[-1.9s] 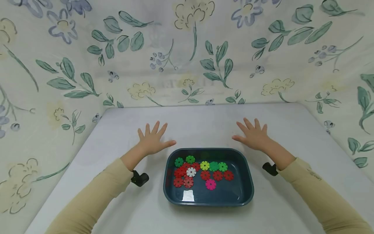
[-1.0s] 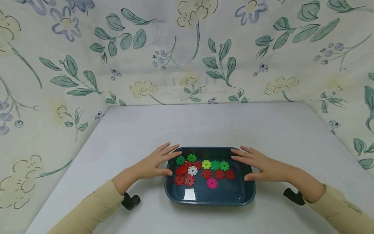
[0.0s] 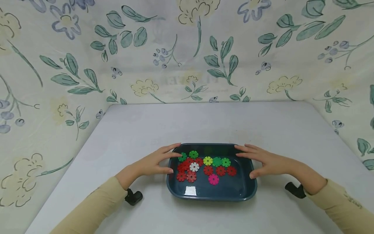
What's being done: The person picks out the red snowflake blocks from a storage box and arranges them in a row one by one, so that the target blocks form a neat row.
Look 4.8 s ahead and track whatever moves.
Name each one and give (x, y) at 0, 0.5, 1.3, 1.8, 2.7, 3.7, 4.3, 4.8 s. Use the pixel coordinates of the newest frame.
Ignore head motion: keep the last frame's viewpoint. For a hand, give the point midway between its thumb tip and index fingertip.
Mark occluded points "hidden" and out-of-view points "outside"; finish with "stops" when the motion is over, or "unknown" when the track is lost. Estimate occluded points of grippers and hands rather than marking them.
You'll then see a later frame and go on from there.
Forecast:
red snowflake block: (181, 177) (181, 177) (181, 177) (181, 177) (184, 180) (190, 178) (195, 164) (202, 139)
left hand: (174, 164) (171, 174) (171, 173) (171, 173) (172, 170) stops
right hand: (239, 166) (234, 159) (187, 167) (176, 180) (179, 184) (183, 185) (189, 167) (196, 142)

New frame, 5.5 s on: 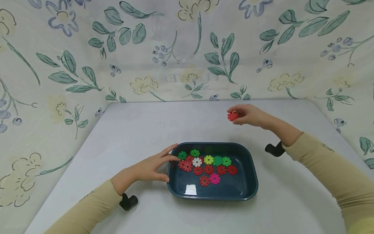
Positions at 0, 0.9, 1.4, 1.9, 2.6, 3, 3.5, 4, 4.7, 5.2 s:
red snowflake block: (233, 116) (241, 121) (243, 126) stops
right hand: (227, 117) (236, 122) (239, 127) (241, 126) (238, 120) (230, 127) (212, 148) (193, 160) (187, 170) (181, 168)

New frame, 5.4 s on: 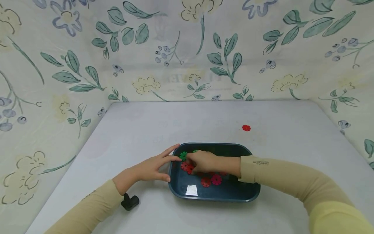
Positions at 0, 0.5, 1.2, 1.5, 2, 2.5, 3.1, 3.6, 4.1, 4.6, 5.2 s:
red snowflake block: (190, 169) (193, 171) (199, 154) (207, 144) (223, 122) (233, 119) (236, 121) (236, 125) (237, 127) stops
right hand: (185, 170) (188, 172) (196, 152) (204, 140) (221, 121) (230, 116) (234, 119) (235, 122) (235, 124) (232, 126) (231, 126)

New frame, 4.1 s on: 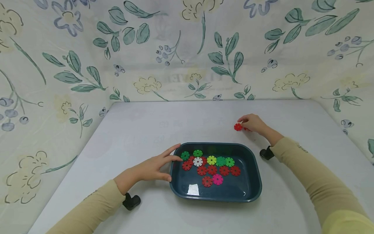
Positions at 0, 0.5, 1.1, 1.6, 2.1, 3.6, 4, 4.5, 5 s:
red snowflake block: (207, 181) (207, 181) (207, 181) (207, 181) (207, 181) (203, 185) (202, 187) (201, 188) (202, 183)
right hand: (236, 123) (233, 126) (233, 126) (213, 128) (198, 156) (200, 184) (198, 186) (197, 189) (198, 186)

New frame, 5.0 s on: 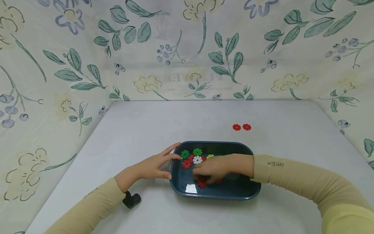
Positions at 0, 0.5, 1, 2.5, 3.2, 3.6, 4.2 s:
red snowflake block: (202, 181) (202, 178) (200, 153) (227, 121) (228, 127) stops
right hand: (198, 184) (197, 181) (195, 155) (223, 121) (226, 126) (227, 123) (227, 120)

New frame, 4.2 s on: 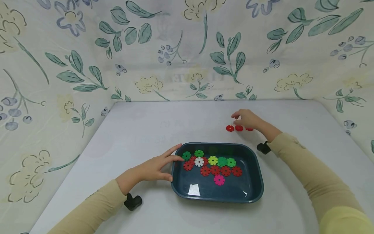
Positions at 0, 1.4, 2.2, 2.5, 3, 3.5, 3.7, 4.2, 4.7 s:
red snowflake block: (188, 166) (188, 166) (194, 167) (197, 169) (197, 169) (199, 154) (202, 144) (212, 128) (218, 121)
right hand: (229, 121) (189, 163) (188, 170) (191, 170) (191, 172) (193, 157) (196, 147) (206, 130) (213, 122)

